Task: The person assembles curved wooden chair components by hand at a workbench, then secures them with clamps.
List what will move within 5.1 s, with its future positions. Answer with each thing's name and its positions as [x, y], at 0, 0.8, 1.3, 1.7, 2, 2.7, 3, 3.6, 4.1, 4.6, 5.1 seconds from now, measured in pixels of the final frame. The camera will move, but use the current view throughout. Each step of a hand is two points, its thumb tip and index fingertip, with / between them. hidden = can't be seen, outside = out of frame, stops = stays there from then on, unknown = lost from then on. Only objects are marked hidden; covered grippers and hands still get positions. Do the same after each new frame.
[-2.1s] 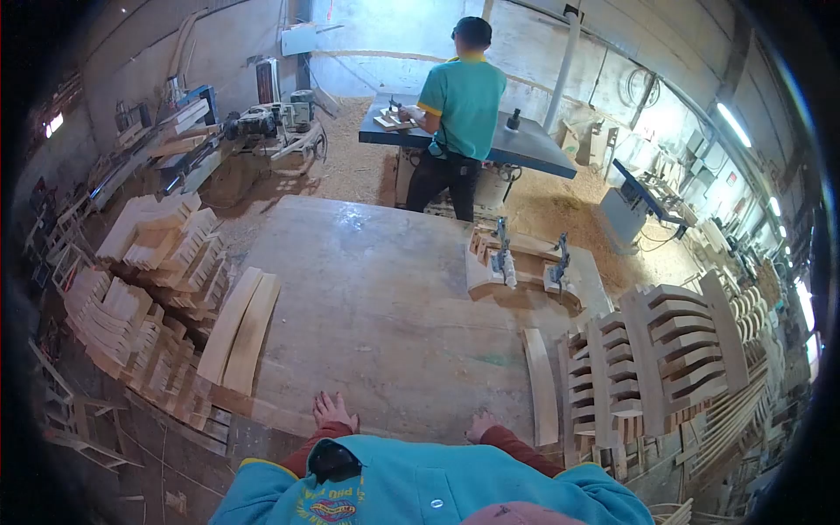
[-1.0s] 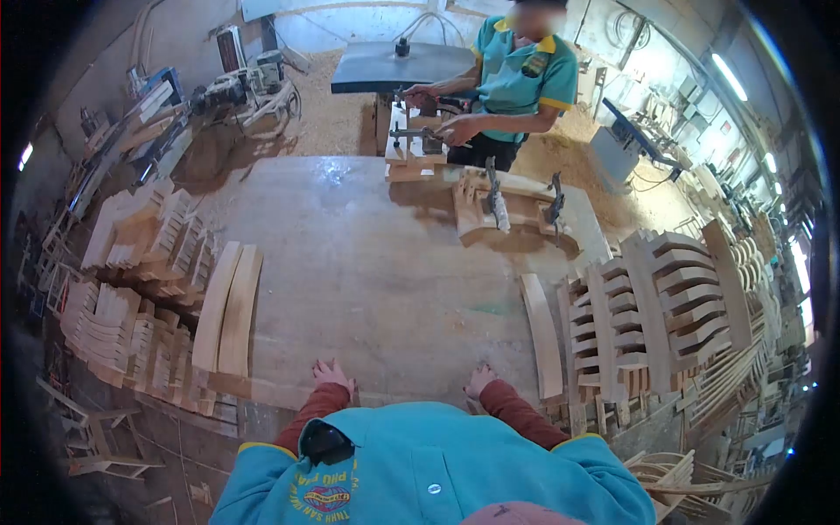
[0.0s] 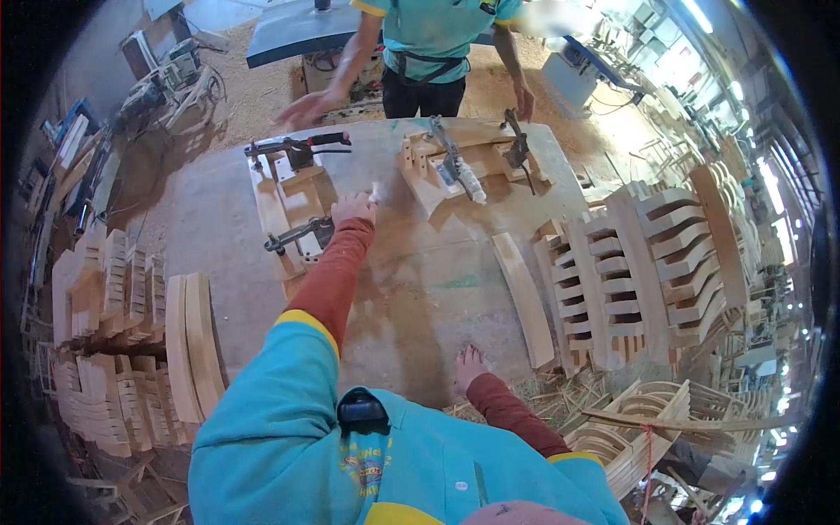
wooden clamp jig with red-black handle: [297, 210] [328, 405] [402, 376] [383, 371] [365, 380] [390, 352] [400, 347] [399, 347] [400, 348] [414, 340] [414, 340]
curved wooden chair slat: [273, 217] [273, 217] [273, 217] [273, 217] [273, 217] [273, 217] [273, 217] [273, 217] [273, 217] [347, 339] [189, 350]
left hand: [375, 204]/[366, 201] [310, 418]/[286, 414] [360, 406]/[340, 381] [368, 403]/[350, 375] [339, 381]/[314, 366] [347, 360]/[324, 346] [344, 354]/[321, 342] [347, 353]/[325, 341] [348, 352]/[320, 339] [339, 335]/[332, 314] [211, 389]/[185, 386]
right hand: [458, 374]/[461, 352] [368, 344]/[374, 327] [465, 385]/[464, 383] [493, 380]/[491, 390] [447, 421]/[434, 399] [362, 392]/[360, 413] [366, 394]/[366, 412] [363, 393]/[361, 413] [359, 405]/[351, 422] [411, 424]/[402, 417] [425, 398]/[417, 387]

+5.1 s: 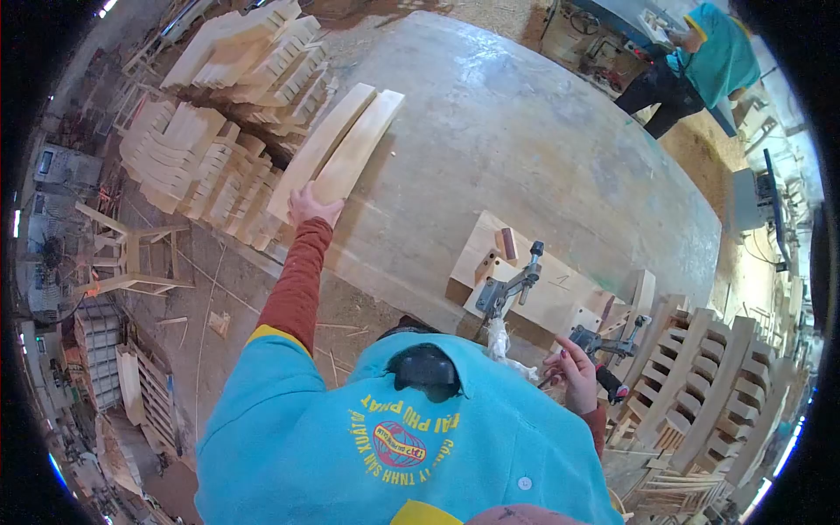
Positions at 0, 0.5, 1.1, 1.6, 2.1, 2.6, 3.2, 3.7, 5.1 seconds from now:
wooden clamp jig with red-black handle: [549, 291] [549, 291] [549, 291] [549, 291] [549, 291] [549, 291] [559, 305] [568, 310] [535, 295]
curved wooden chair slat: [354, 151] [338, 150] [390, 171] [454, 168] stops
curved wooden chair slat: [642, 299] [642, 299] [636, 327] [671, 237] [635, 217] [604, 183] [556, 256] [548, 267] [530, 260]
left hand: [339, 201]/[311, 181] [316, 195]/[316, 172] [392, 168]/[386, 136] [683, 323]/[682, 277] [660, 240]/[673, 232] [627, 181]/[628, 174] [566, 237]/[574, 239] [572, 261]/[578, 262] [547, 187]/[549, 190]
right hand: [566, 352]/[560, 338] [661, 458]/[644, 439] [615, 362]/[633, 367] [670, 367]/[717, 349] [671, 353]/[662, 352] [611, 430]/[617, 416] [627, 382]/[629, 376] [629, 378]/[632, 371] [562, 364]/[569, 359]

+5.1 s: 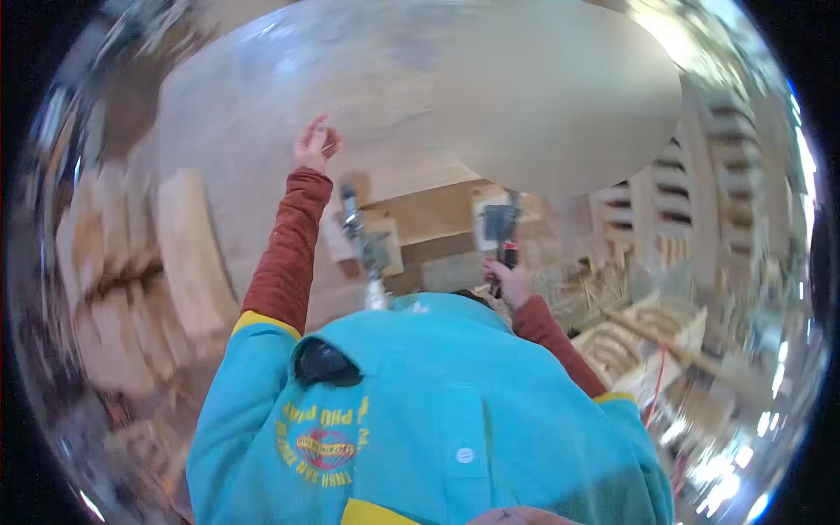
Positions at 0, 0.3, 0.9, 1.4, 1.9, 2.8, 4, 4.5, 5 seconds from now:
wooden clamp jig with red-black handle: [423, 213] [422, 214] [437, 202] [435, 126] [508, 33] [538, 37] stops
left hand: [323, 129]/[333, 126] [386, 288]/[363, 260] [386, 270]/[366, 254] [410, 191]/[397, 194] [435, 119]/[415, 94] [400, 209]/[366, 202] [344, 267]/[312, 255] [348, 252]/[320, 251] [345, 253]/[324, 251]
right hand: [489, 262]/[495, 250] [488, 261]/[487, 265] [489, 262]/[492, 262] [502, 129]/[506, 116] [581, 42]/[585, 36] [500, 254]/[500, 223] [490, 276]/[502, 249] [490, 281]/[509, 246] [487, 280]/[506, 242]

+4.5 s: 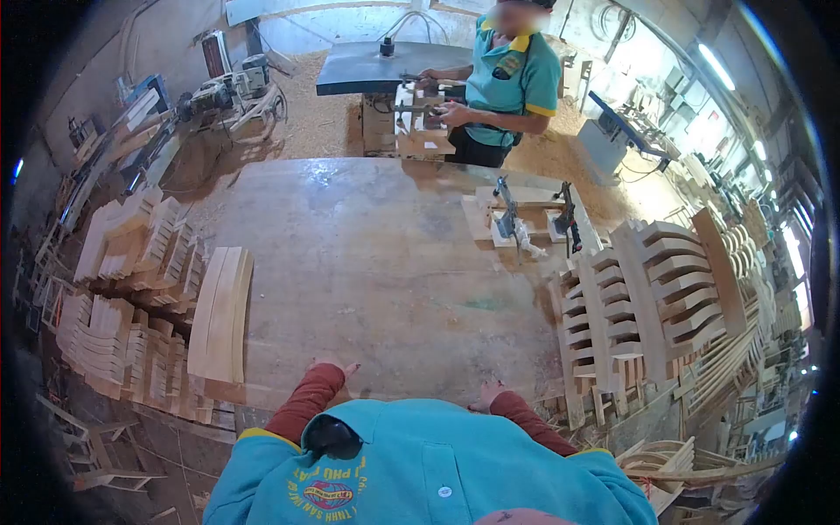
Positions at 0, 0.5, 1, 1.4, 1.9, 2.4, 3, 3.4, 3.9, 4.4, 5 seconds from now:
wooden clamp jig with white handles: [423, 121] [423, 121] [366, 234] [370, 231] [357, 288] [376, 314] [411, 341] [425, 343] [417, 343] [411, 339] [406, 338]
left hand: [356, 365]/[331, 359] [356, 362]/[336, 359] [413, 237]/[408, 219] [438, 241]/[427, 243] [401, 344]/[390, 346] [324, 363]/[293, 351] [343, 373]/[317, 342] [363, 366]/[343, 332] [364, 362]/[340, 327] [358, 352]/[338, 319] [362, 346]/[345, 317]
right hand: [470, 408]/[488, 384] [467, 408]/[487, 381] [467, 406]/[483, 383] [466, 405]/[486, 385] [472, 322]/[478, 309] [409, 301]/[410, 289] [445, 344]/[443, 340] [468, 358]/[463, 355] [469, 359]/[464, 351] [470, 364]/[465, 363] [469, 366]/[464, 376]

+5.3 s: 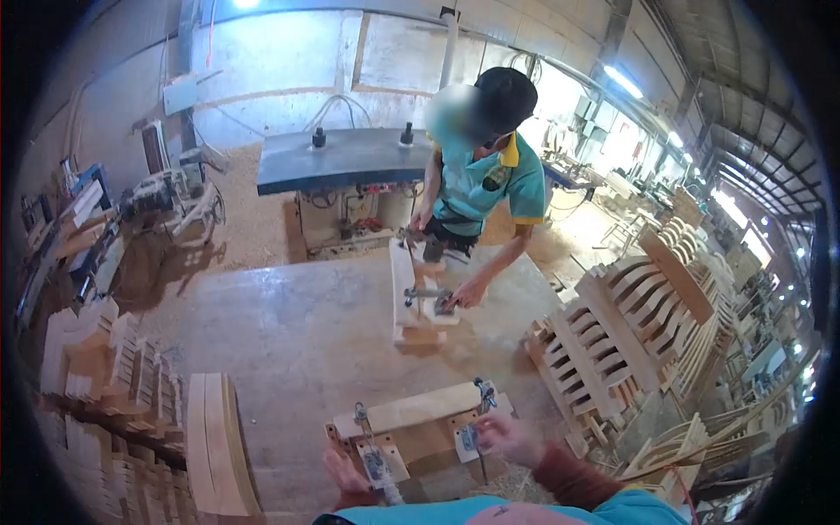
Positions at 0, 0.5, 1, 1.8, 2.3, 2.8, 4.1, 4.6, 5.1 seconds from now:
wooden clamp jig with white handles: [413, 430] [421, 434] [416, 434] [413, 435] [425, 428] [430, 435] stops
curved wooden chair slat: [413, 408] [413, 408] [413, 408] [427, 333] [520, 370] [497, 299] [507, 365] [531, 384] [530, 398]
left hand: [358, 437]/[333, 426] [349, 446]/[330, 443] [356, 439]/[327, 440] [354, 446]/[328, 444] [348, 451]/[328, 451] [501, 368]/[486, 339] [496, 350]/[501, 346] [492, 396]/[499, 397] [403, 419]/[413, 416]
right hand: [482, 435]/[477, 424] [382, 469]/[379, 487] [382, 470]/[379, 490] [445, 351]/[429, 314] [529, 397]/[536, 367] [533, 358]/[550, 307] [554, 431]/[576, 383] [545, 422]/[557, 398] [677, 273]/[682, 257]

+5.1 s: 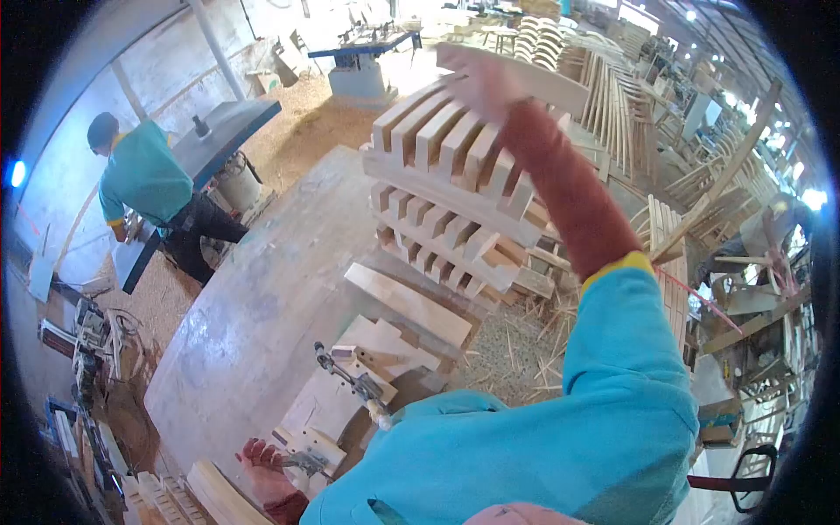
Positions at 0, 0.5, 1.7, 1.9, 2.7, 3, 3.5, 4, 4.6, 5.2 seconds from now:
wooden clamp jig with white handles: [344, 394] [344, 394] [344, 394] [344, 394] [345, 413] [351, 412] [361, 408] [356, 401] [351, 398] [321, 375]
curved wooden chair slat: [525, 79] [501, 68] [270, 386] [258, 370] [292, 403] [290, 401] [296, 390] [288, 404] stops
left hand: [238, 452]/[249, 441] [216, 485]/[221, 473] [244, 394]/[261, 394] [230, 388]/[238, 389] [283, 404]/[289, 397] [281, 407]/[287, 398] [281, 405]/[284, 398] [248, 466]/[261, 467] [325, 467]/[314, 465] [300, 421]/[299, 422]
right hand: [442, 82]/[439, 54] [549, 93]/[569, 65] [320, 297]/[288, 316] [323, 360]/[284, 343] [348, 418]/[342, 400] [352, 413]/[349, 393] [362, 413]/[366, 383] [370, 410]/[368, 396] [373, 411]/[367, 399] [321, 346]/[324, 336]

